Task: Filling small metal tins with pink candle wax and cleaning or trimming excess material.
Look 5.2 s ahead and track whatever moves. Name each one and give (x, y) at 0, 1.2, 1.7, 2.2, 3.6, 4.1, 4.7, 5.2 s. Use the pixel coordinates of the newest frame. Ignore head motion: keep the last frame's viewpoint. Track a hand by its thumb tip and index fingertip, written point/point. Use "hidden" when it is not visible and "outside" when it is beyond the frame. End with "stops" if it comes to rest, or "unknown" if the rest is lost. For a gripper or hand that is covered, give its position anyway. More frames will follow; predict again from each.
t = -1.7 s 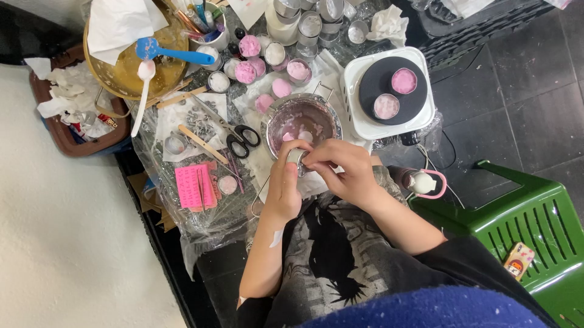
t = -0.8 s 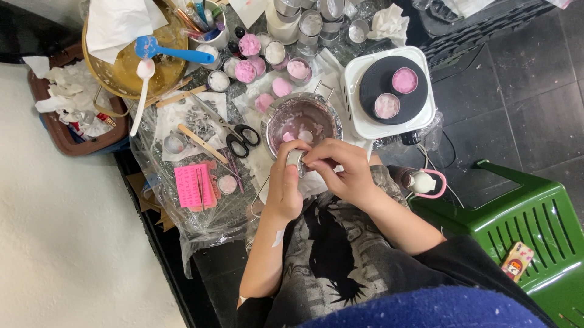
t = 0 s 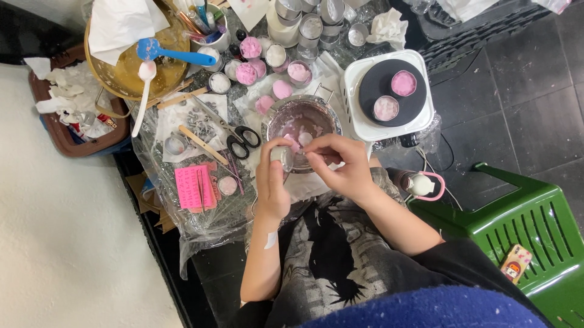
left hand: (273, 160)/(289, 143) (277, 171)/(290, 141) (287, 170)/(299, 143) (298, 169)/(296, 142) (310, 157)/(291, 142) (309, 160)/(289, 141) (297, 150)/(277, 119) (301, 153)/(272, 118)
right hand: (310, 155)/(310, 150) (314, 141)/(306, 130) (313, 155)/(309, 147) (311, 158)/(307, 151) (314, 158)/(308, 152) (321, 147)/(318, 137) (308, 144)/(313, 140) (320, 139)/(307, 126)

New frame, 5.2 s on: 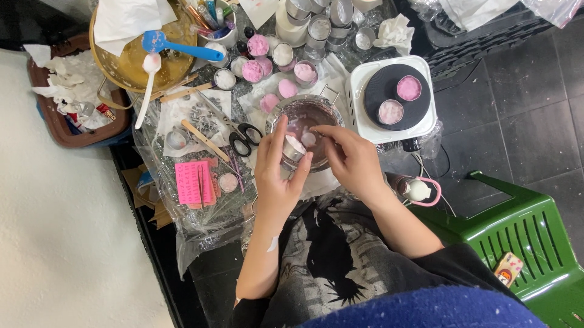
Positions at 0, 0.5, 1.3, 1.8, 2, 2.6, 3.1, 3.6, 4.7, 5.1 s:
metal tin with pale pink wax: (294, 148) (293, 155) (301, 157) (314, 154) (317, 153) (321, 152) (316, 158) (254, 154) (184, 158) (184, 146)
white paper tissue: (126, 19) (126, 19) (126, 19) (126, 19) (126, 19) (126, 19) (126, 19) (126, 19) outside outside
left hand: (310, 154)/(284, 117) (312, 155)/(294, 125) (321, 163)/(299, 131) (315, 161)/(273, 128) (323, 168)/(279, 127) (307, 159)/(298, 135) (321, 172)/(298, 139) (267, 163)/(238, 138) (198, 164)/(169, 152) (196, 158)/(170, 141)
right hand: (328, 141)/(316, 127) (318, 147)/(316, 138) (317, 149)/(322, 143) (324, 167)/(316, 137) (328, 167)/(324, 130) (332, 161)/(329, 134) (331, 164)/(321, 136) (284, 170)/(284, 163) outside outside

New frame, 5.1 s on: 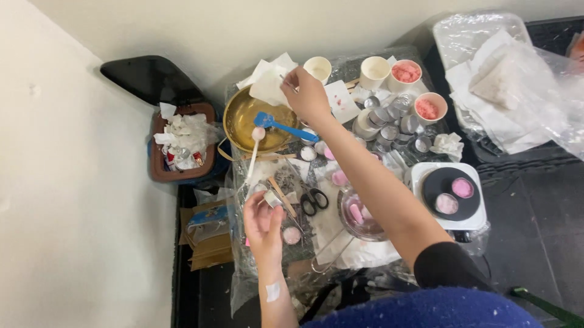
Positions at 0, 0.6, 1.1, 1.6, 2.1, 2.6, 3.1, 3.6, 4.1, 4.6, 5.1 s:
metal tin with pale pink wax: (272, 198) (373, 214) (374, 221) (374, 227) (368, 236) (362, 233) (372, 233) (383, 232) (342, 233) (304, 235) (307, 252)
white paper tissue: (271, 86) (392, 215) (410, 239) (403, 239) (401, 241) (398, 239) (402, 246) (404, 238) (396, 238) (433, 226) (431, 226)
left hand: (279, 208)/(262, 192) (372, 224)/(371, 203) (378, 227)/(380, 222) (358, 223)/(372, 218) (354, 219)/(374, 220) (345, 217)/(369, 224) (360, 220)/(360, 214) (367, 229)/(372, 211) (374, 244)/(355, 210) (310, 242)/(286, 221) (321, 258)/(299, 230)
right hand: (283, 85)/(289, 80) (402, 232)/(394, 233) (398, 242)/(392, 219) (403, 242)/(391, 224) (387, 247)/(385, 228) (382, 238)/(386, 234) (395, 251)/(386, 225) (388, 247)/(397, 237) (386, 258)/(379, 243) (433, 218)/(422, 214) (438, 214)/(416, 217)

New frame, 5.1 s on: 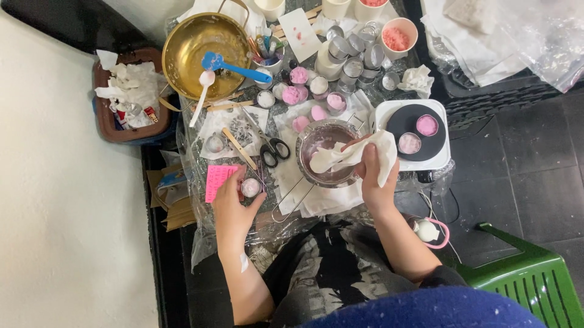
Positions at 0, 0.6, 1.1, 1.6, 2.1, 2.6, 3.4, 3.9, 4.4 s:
white paper tissue: (360, 153) (356, 151) (344, 153) (271, 143) (269, 144) (269, 106) stops
metal tin with bright pink wax: (290, 95) (296, 97) (290, 101) (250, 134) (251, 147) (271, 145) (314, 164) (318, 171) (325, 174)
left hand: (265, 194)/(242, 167) (299, 115)/(287, 91) (298, 112)/(282, 92) (238, 141)/(247, 118) (239, 157)/(249, 130) (253, 147)/(274, 129) (295, 158)/(321, 153) (297, 164)/(324, 162) (307, 160)/(334, 167)
right hand: (370, 142)/(351, 148) (371, 139)/(354, 137) (351, 145)/(341, 143) (275, 163)/(280, 117) (270, 156)/(271, 141) (316, 156)/(307, 147) (340, 165)/(337, 158) (339, 170)/(336, 166) (341, 171)/(342, 170)

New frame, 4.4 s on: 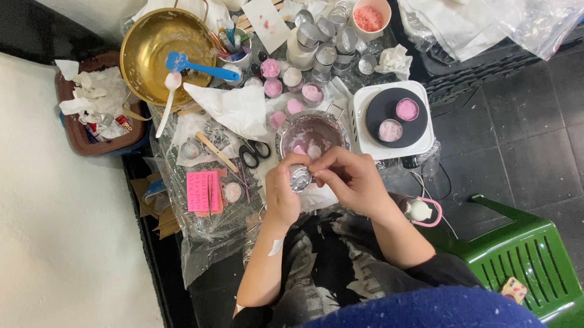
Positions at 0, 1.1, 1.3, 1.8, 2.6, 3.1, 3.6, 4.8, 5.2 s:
metal tin with bright pink wax: (299, 178) (298, 167) (299, 167) (296, 157) (301, 164) (297, 165) (294, 167) (291, 163) (293, 159)
left hand: (280, 164)/(311, 166) (292, 173)/(307, 145) (295, 174)/(306, 146) (295, 163)/(298, 139) (307, 173)/(299, 139) (307, 173)/(298, 147) (305, 171)/(296, 151) (297, 174)/(292, 146) (300, 168)/(295, 141)
right hand: (317, 171)/(317, 170) (319, 154)/(327, 154) (314, 153)/(330, 158) (328, 160)/(310, 140) (318, 172)/(316, 168) (317, 174)/(314, 170) (317, 170)/(313, 169) (320, 150)/(326, 145) (323, 155)/(322, 144)

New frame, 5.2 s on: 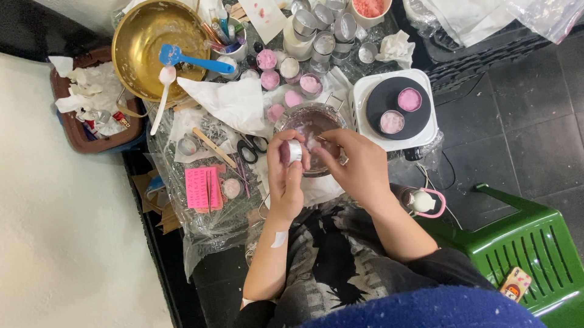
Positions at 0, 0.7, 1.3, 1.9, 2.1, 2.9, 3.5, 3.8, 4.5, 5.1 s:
metal tin with bright pink wax: (291, 152) (290, 156) (293, 164) (291, 167) (292, 168) (274, 160) (278, 164) (277, 163) (273, 164) (273, 157)
left hand: (298, 161)/(293, 133) (305, 163)/(291, 138) (307, 166)/(294, 148) (303, 168)/(294, 155) (307, 167)/(295, 155) (249, 161)/(283, 143) (251, 162)/(290, 152) (250, 160)/(290, 151) (254, 153)/(292, 149) (257, 153)/(267, 145)
right hand: (321, 147)/(321, 136) (319, 164)/(315, 157) (321, 160)/(317, 155) (319, 167)/(310, 165) (317, 164)/(311, 162) (314, 152)/(307, 139) (312, 148)/(320, 146) (313, 151)/(318, 144) (318, 146)/(318, 129) (325, 147)/(315, 135)

